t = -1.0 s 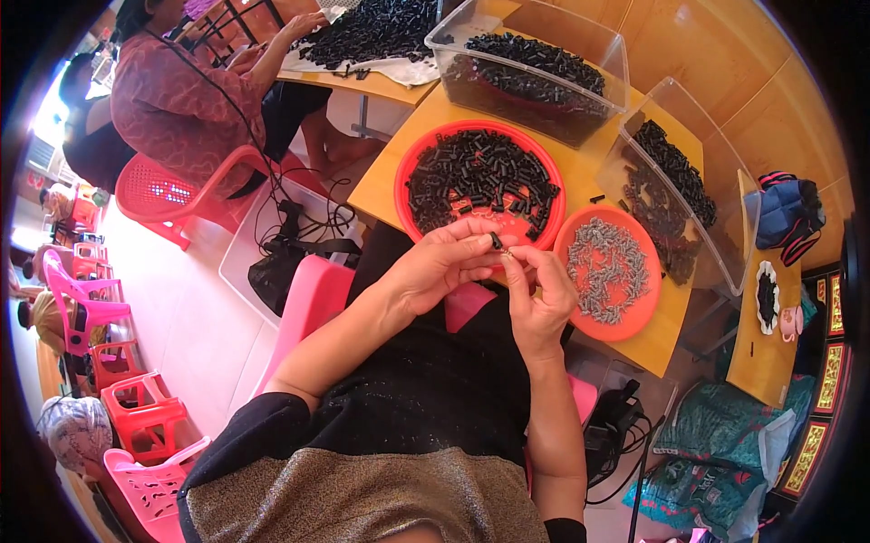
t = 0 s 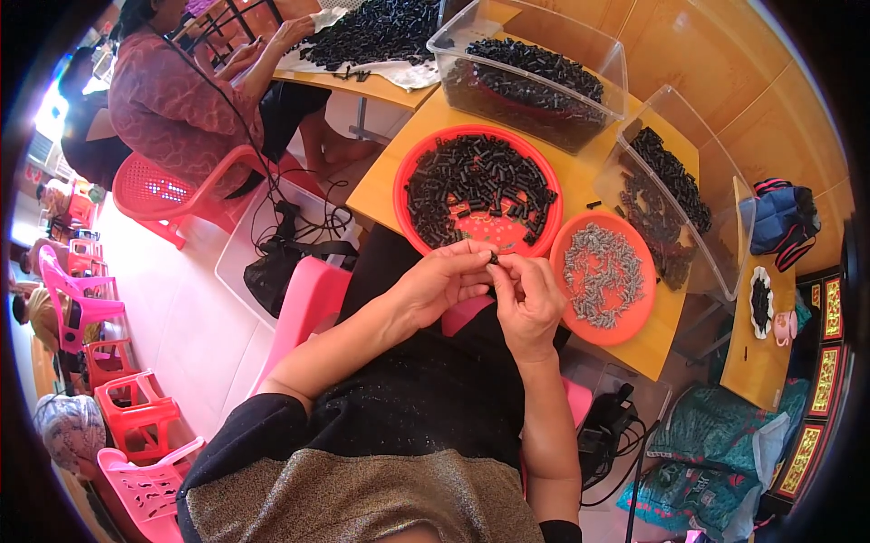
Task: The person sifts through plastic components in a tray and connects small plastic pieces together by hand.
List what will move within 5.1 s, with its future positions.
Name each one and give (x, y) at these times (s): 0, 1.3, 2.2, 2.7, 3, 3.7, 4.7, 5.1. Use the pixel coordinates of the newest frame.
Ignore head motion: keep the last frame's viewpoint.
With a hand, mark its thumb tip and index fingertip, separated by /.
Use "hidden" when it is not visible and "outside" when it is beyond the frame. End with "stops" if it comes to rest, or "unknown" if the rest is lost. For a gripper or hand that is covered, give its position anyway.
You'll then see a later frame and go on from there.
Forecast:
small black plastic piece: (493, 258) (473, 244) (475, 246) (474, 248) (476, 257) (476, 262) stops
small black plastic piece: hidden hidden (525, 232) (511, 243) (491, 247) stops
left hand: (486, 261)/(493, 259) (465, 246)/(472, 246) (467, 247)/(474, 245) (468, 248)/(475, 247) (473, 252)/(481, 255) (477, 256)/(481, 261) (479, 257)/(488, 264) (478, 258)/(487, 265)
right hand: (498, 279)/(507, 272) (550, 241)/(558, 239) (528, 248)/(541, 245) (522, 240)/(517, 241) (502, 259)/(499, 248) (496, 265)/(494, 248) (494, 265)/(501, 255) (498, 267)/(497, 254)

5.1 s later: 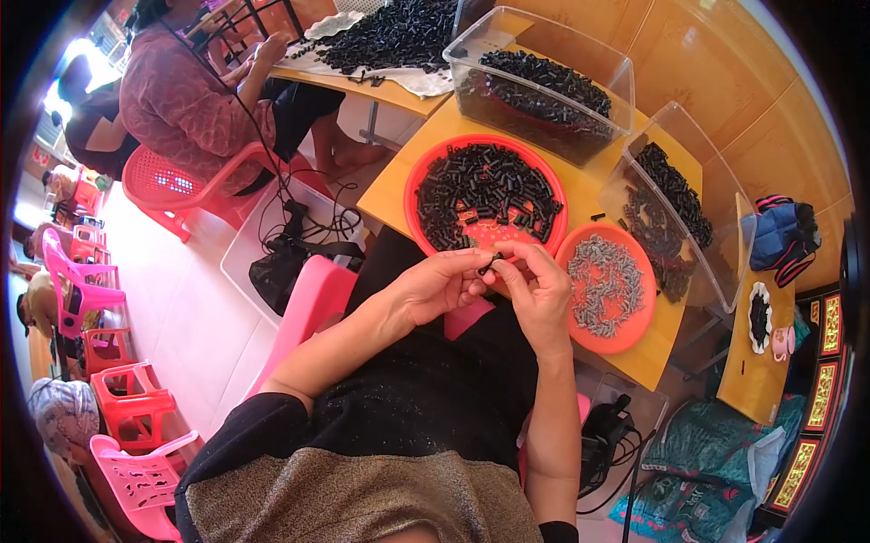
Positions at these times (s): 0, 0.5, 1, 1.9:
left hand: (486, 263)/(494, 270) (471, 242)/(483, 244) (477, 247)/(485, 251) (476, 252)/(484, 251)
right hand: (505, 272)/(505, 260) (507, 273)/(515, 263) (488, 281)/(498, 271) (499, 280)/(504, 273)

